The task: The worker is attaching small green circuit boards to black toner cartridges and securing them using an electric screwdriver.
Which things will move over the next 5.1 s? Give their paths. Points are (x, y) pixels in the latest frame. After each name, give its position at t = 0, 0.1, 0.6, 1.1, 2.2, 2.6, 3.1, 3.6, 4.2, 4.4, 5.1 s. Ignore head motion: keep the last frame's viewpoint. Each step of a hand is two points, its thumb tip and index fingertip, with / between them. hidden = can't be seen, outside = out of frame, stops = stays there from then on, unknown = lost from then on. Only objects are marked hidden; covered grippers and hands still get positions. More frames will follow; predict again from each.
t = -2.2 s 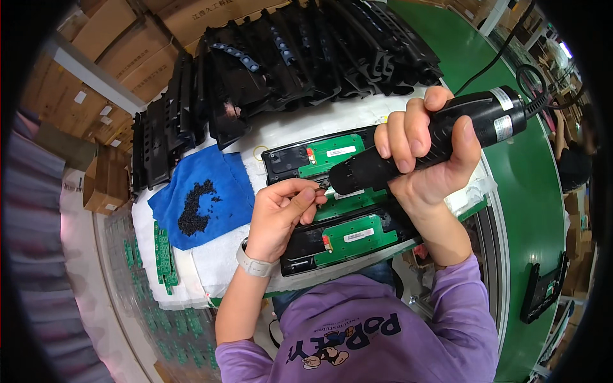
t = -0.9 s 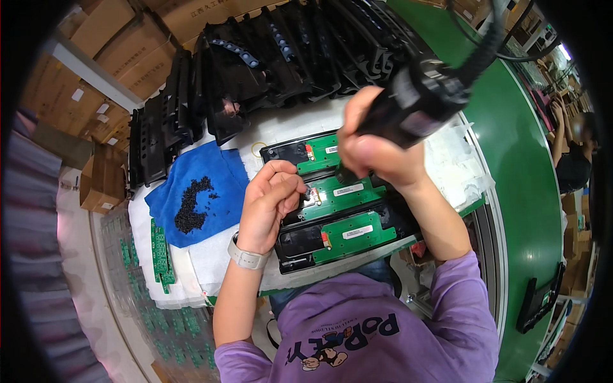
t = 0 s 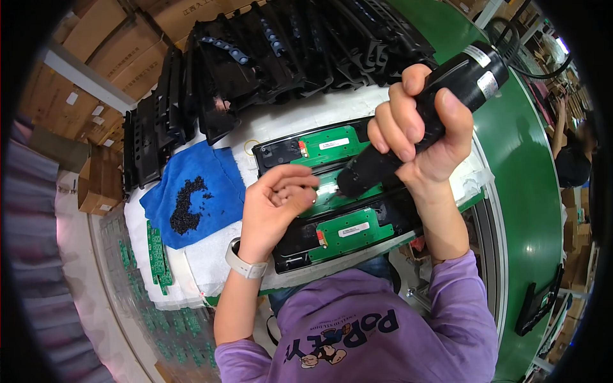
black electric screwdriver: (426, 117) (438, 117) (437, 132) (417, 152) (434, 134) (434, 140) (462, 163) (436, 201) (455, 163) (446, 160) (433, 175)
left hand: (310, 192)/(311, 179) (289, 176)/(291, 165) (276, 169)/(288, 168) (284, 172)/(297, 174) (307, 197)/(309, 186) (307, 195)/(313, 188) (275, 171)/(284, 162) (282, 171)/(295, 178) (299, 185)/(302, 192) (314, 199)/(310, 196) (282, 172)/(291, 168)
right hand: (446, 90)/(416, 83) (428, 129)/(404, 112) (380, 174)/(380, 147) (353, 192)/(364, 175) (476, 123)/(433, 94) (470, 123)/(433, 97) (434, 192)/(420, 156) (369, 228)/(381, 207) (516, 170)/(470, 125) (513, 154)/(469, 117) (419, 206)/(385, 161)

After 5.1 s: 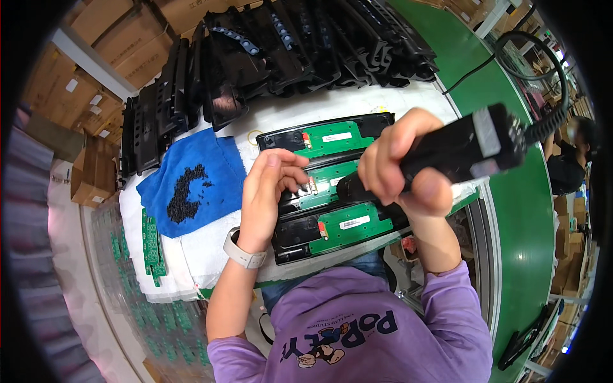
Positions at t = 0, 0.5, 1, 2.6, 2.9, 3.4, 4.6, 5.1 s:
black electric screwdriver: (441, 156) (412, 202) (425, 165) (385, 145) (382, 152) (430, 131) (446, 88) (421, 89)
left hand: (286, 160)/(295, 157) (280, 156)/(292, 162) (294, 163)/(296, 166) (266, 156)/(275, 155) (289, 164)/(288, 169) (306, 184)/(303, 187) (181, 189)/(175, 190) (181, 170)/(190, 173)
right hand: (429, 182)/(395, 144) (341, 233)/(352, 208) (389, 201)/(367, 155) (318, 185)/(332, 158) (317, 194)/(330, 169) (481, 111)/(441, 88) (420, 82)/(410, 73) (385, 97)/(391, 89)

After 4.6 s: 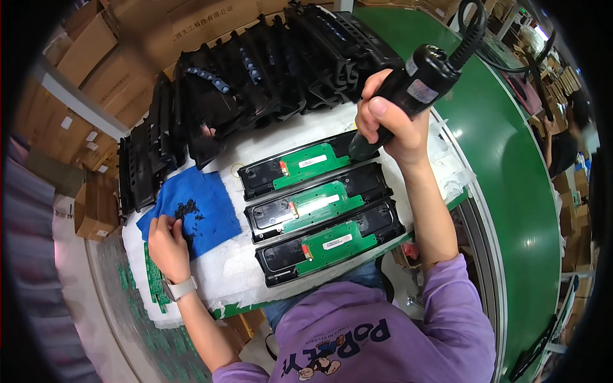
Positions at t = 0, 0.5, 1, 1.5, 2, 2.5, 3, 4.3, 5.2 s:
black electric screwdriver: (402, 101) (378, 106) (402, 106) (399, 130) (390, 131) (360, 115) (321, 123) hidden (319, 192)
left hand: (178, 223)/(173, 225) (175, 206)/(183, 209) (257, 171)/(267, 174) (291, 196)/(294, 195) (289, 196)/(294, 193) (277, 191)/(283, 189) (252, 182)/(263, 180) (279, 196)/(283, 207) (251, 184)/(259, 179)
right hand: (372, 101)/(366, 92) (342, 122)/(350, 112) (361, 119)/(362, 106) (442, 111)/(399, 86) (430, 102)/(389, 84) (357, 93)/(332, 96) (275, 168)/(278, 149) unknown

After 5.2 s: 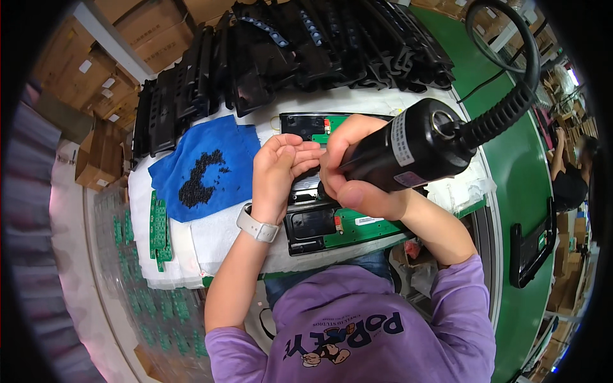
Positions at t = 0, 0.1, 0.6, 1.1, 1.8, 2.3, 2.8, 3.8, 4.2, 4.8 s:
black electric screwdriver: (402, 151) (395, 154) (363, 200) (455, 131) (457, 134) (496, 152) (482, 154) (469, 156) (467, 159) (485, 180)
black housing with green board: (311, 189) (311, 189) (311, 189) (311, 189) (311, 189) (311, 189) (311, 189) (311, 189) (311, 189) (361, 169)
left hand: (292, 142)/(301, 139) (287, 136)/(297, 135) (303, 143)/(312, 147) (328, 164)/(330, 162) (340, 169)/(340, 162) (303, 146)/(311, 147) (309, 147)/(312, 153) (339, 179)/(337, 178) (347, 193)/(344, 179) (359, 231)/(365, 198)
right hand: (334, 195)/(333, 156) (325, 203)/(327, 161) (309, 231)/(317, 212) (507, 116)/(476, 90) (488, 105)/(466, 91) (464, 166)/(455, 144) (437, 168)/(438, 153) (525, 163)/(494, 117) (518, 156)/(488, 118) (465, 207)/(450, 173)

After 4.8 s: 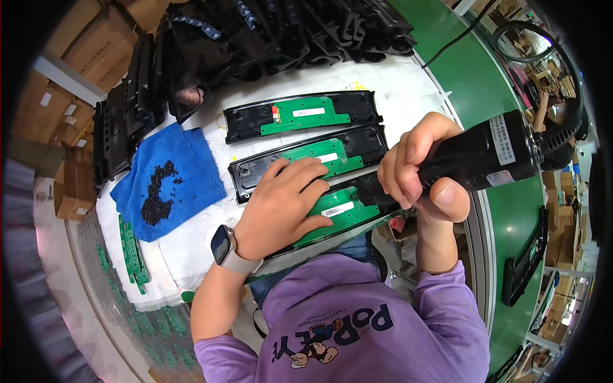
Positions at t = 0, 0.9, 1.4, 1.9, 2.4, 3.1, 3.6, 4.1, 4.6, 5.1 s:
black electric screwdriver: (465, 158) (502, 160) (471, 100) (455, 101) (449, 102) (428, 101) stops
black housing with green board: (308, 161) (317, 155) (319, 140) (324, 109) (320, 92) (296, 100) stops
black housing with green board: (335, 213) (335, 213) (335, 213) (335, 213) (335, 213) (319, 164) (309, 162) (309, 159) (290, 151) (290, 151)
black housing with blue buttons: hidden hidden hidden hidden hidden hidden outside (340, 1) (304, 11) (315, 207)
left hand: (327, 223)/(327, 187) (307, 185)/(311, 157) (291, 163)/(290, 140) (296, 110)/(295, 98) (304, 129)/(302, 83) (317, 197)/(329, 164) (314, 195)/(325, 162) (316, 189)/(324, 154) (156, 142)/(146, 123) (106, 157)/(102, 162)
right hand: (440, 196)/(418, 152) (501, 221)/(482, 162) (493, 83)/(480, 76) (463, 82)/(451, 80) (460, 78)/(446, 76) (382, 43)/(387, 23) outside outside (380, 98)/(368, 57) (361, 214)/(351, 186)

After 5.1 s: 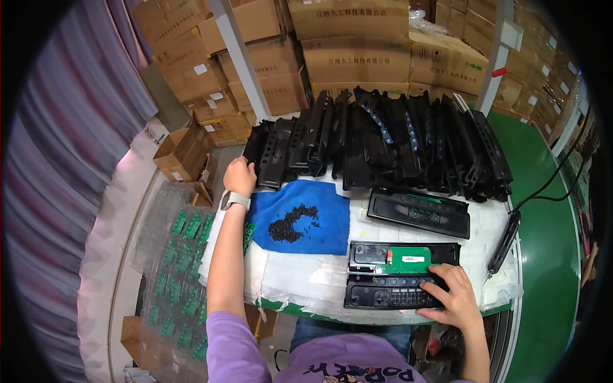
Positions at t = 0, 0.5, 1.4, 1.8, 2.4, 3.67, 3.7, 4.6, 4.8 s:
black housing with blue buttons: (397, 292) (393, 282) (397, 273) stops
black housing with blue buttons: (255, 146) (261, 151) (390, 310) (390, 307) (384, 305) stops
small green circuit board: (248, 236) (248, 236) (248, 236) (248, 236) (224, 222) (406, 271) (405, 270) (399, 272) (398, 271)
left hand: (254, 163)/(247, 164) (243, 190)/(245, 181) (358, 328)/(365, 323) (262, 254)/(254, 241) (217, 240)/(215, 230) (363, 268)/(367, 253) (359, 268)/(364, 254) (265, 243)/(253, 231) (244, 251)/(236, 240)
right hand: (425, 310)/(429, 286) (420, 301)/(428, 275) (406, 339)/(410, 315) (413, 332)/(421, 310) (384, 326)/(397, 301) (423, 287)/(424, 277) (420, 287)/(420, 277) (408, 290)/(412, 276) (409, 290)/(413, 275)

